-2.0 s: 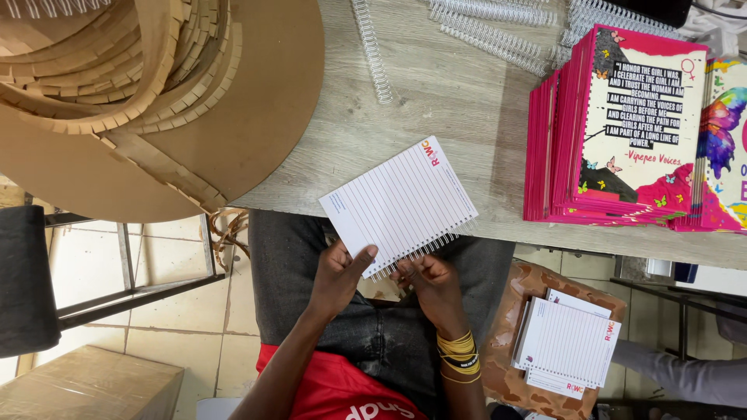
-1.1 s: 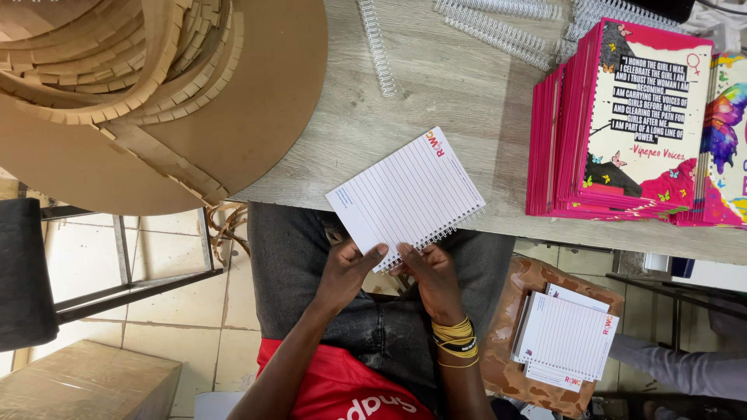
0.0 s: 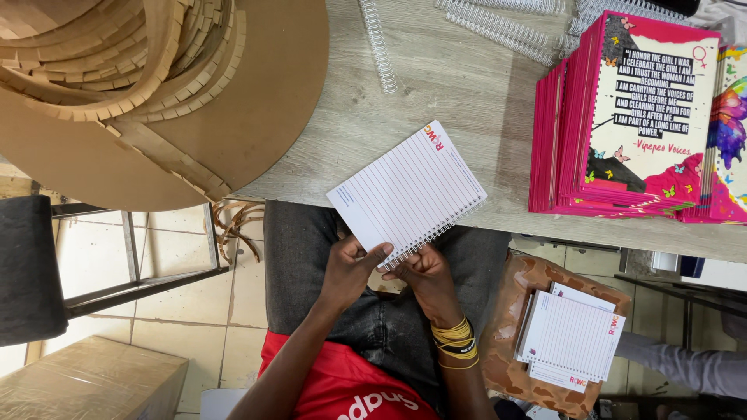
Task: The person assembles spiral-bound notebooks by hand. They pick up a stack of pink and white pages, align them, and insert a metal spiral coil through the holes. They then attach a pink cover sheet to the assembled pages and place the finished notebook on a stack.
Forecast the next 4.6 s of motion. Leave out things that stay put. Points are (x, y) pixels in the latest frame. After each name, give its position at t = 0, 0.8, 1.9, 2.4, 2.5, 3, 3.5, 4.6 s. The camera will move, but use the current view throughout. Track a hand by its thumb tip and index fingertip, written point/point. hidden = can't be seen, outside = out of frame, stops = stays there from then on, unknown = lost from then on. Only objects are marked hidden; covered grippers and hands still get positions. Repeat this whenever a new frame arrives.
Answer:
spiral-bound stack of pink and white pages: (406, 194) (400, 194) (400, 162) (393, 140) stops
pink cover with black quote text: (650, 107) (650, 107) (650, 107) (650, 107) (650, 107) (650, 107) (648, 112) (645, 73)
colorful Girl Power butterfly cover: (734, 134) (734, 134) (734, 134) (734, 134) (734, 134) (734, 134) (734, 134) outside
left hand: (391, 253)/(386, 261) (373, 255)/(365, 267) outside unknown
right hand: (394, 272)/(399, 246) (408, 267)/(410, 248) (412, 227)/(388, 209) (395, 205)/(372, 189) (398, 206)/(373, 190) (700, 251)/(738, 208) (734, 225)/(730, 215) (677, 229)/(693, 204)

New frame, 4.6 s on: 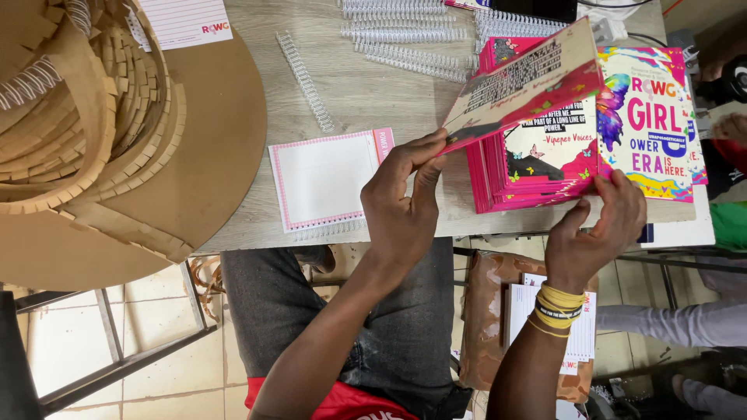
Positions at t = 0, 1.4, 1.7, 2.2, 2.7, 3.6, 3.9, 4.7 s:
spiral-bound stack of pink and white pages: (334, 181) (334, 181) (334, 181) (334, 181) (331, 188) (355, 206) (346, 205) (306, 208)
pink cover with black quote text: (523, 87) (440, 208) (420, 199) (375, 189) (456, 195) (509, 201) (504, 206) (419, 208)
colorful Girl Power butterfly cover: (644, 123) (454, 123) (426, 173) (372, 178) (451, 186) (501, 189) (498, 191) hidden
left hand: (438, 165)/(442, 150) (405, 262)/(367, 198) (352, 235)/(350, 219) (325, 212)/(319, 199) (297, 221)/(279, 203) (342, 277)/(351, 288) (343, 265)/(359, 260) (349, 263)/(363, 266)
right hand: (594, 210)/(599, 187) (446, 276)/(456, 246) (415, 231)/(424, 191) (394, 212)/(400, 181) (428, 215)/(432, 203) (470, 223)/(496, 177) (473, 238)/(496, 193) (430, 255)/(434, 228)

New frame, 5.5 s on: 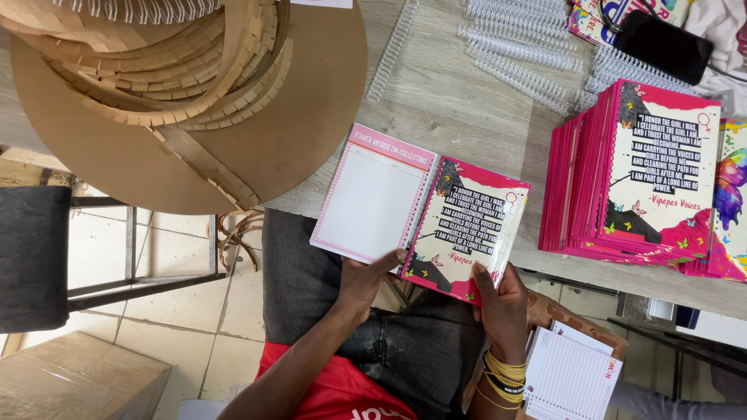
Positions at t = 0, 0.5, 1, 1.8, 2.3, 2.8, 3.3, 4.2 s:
spiral-bound stack of pink and white pages: (373, 196) (380, 209) (398, 229) (408, 239) (401, 271) (366, 258) outside (746, 305)
left hand: (404, 260)/(398, 274) (410, 274)/(405, 253) (412, 306)/(419, 287) (393, 313)/(383, 326) (365, 287)/(372, 268) (349, 291)/(355, 266) (425, 294)/(430, 246) (420, 283)/(428, 251)
right hand: (479, 272)/(476, 269) (482, 279)/(477, 268) (454, 287)/(442, 277) (428, 290)/(427, 281) (439, 316)/(436, 291) (413, 318)/(399, 286) (697, 411)/(707, 372) (723, 350)/(706, 340)

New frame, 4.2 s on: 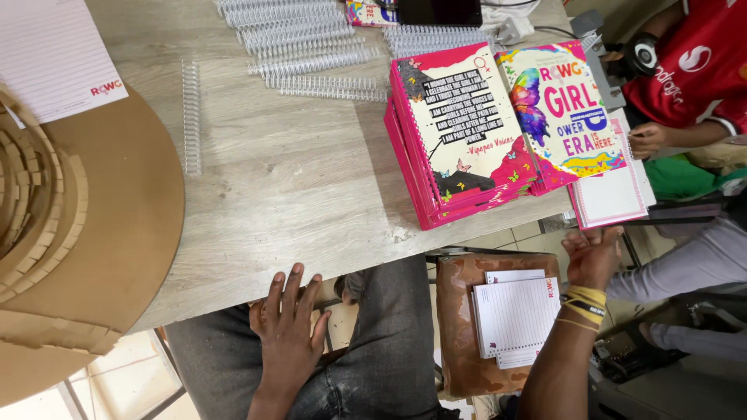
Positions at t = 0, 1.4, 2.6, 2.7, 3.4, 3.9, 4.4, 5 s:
unbound stack of pink and white punched pages: (517, 315) (550, 325) (315, 340) (312, 339) (295, 253) (288, 249) (299, 247) (299, 244)
left hand: (329, 317)/(319, 285) (386, 355)/(365, 306) (301, 337)/(305, 314) (298, 327)/(297, 307) (285, 267)/(277, 265) (283, 268)/(274, 266) (287, 265)/(277, 265) (245, 280)/(256, 239)
right hand: (611, 232)/(597, 230) (605, 339)/(594, 346) (364, 309)/(350, 293) (341, 307)/(336, 282) (327, 259)/(316, 255) (330, 256)/(319, 252) (332, 255)/(322, 246) (333, 256)/(327, 242)

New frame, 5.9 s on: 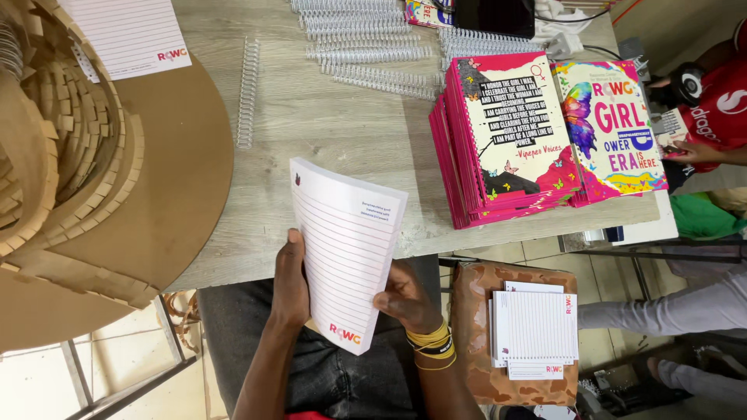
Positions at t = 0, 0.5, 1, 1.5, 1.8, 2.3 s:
unbound stack of pink and white punched pages: (345, 251) (317, 264) (353, 238) (341, 206) (326, 231) (336, 243)
left hand: (295, 234)/(329, 229) (297, 246)/(306, 262) (318, 247)/(319, 236) (309, 231)/(303, 221) (296, 261)/(306, 255) (289, 256)/(252, 226)
right hand: (378, 311)/(357, 276) (365, 311)/(351, 259) (387, 251)/(382, 231) (370, 228)/(370, 201) (423, 223)/(388, 205) (391, 244)/(384, 231)

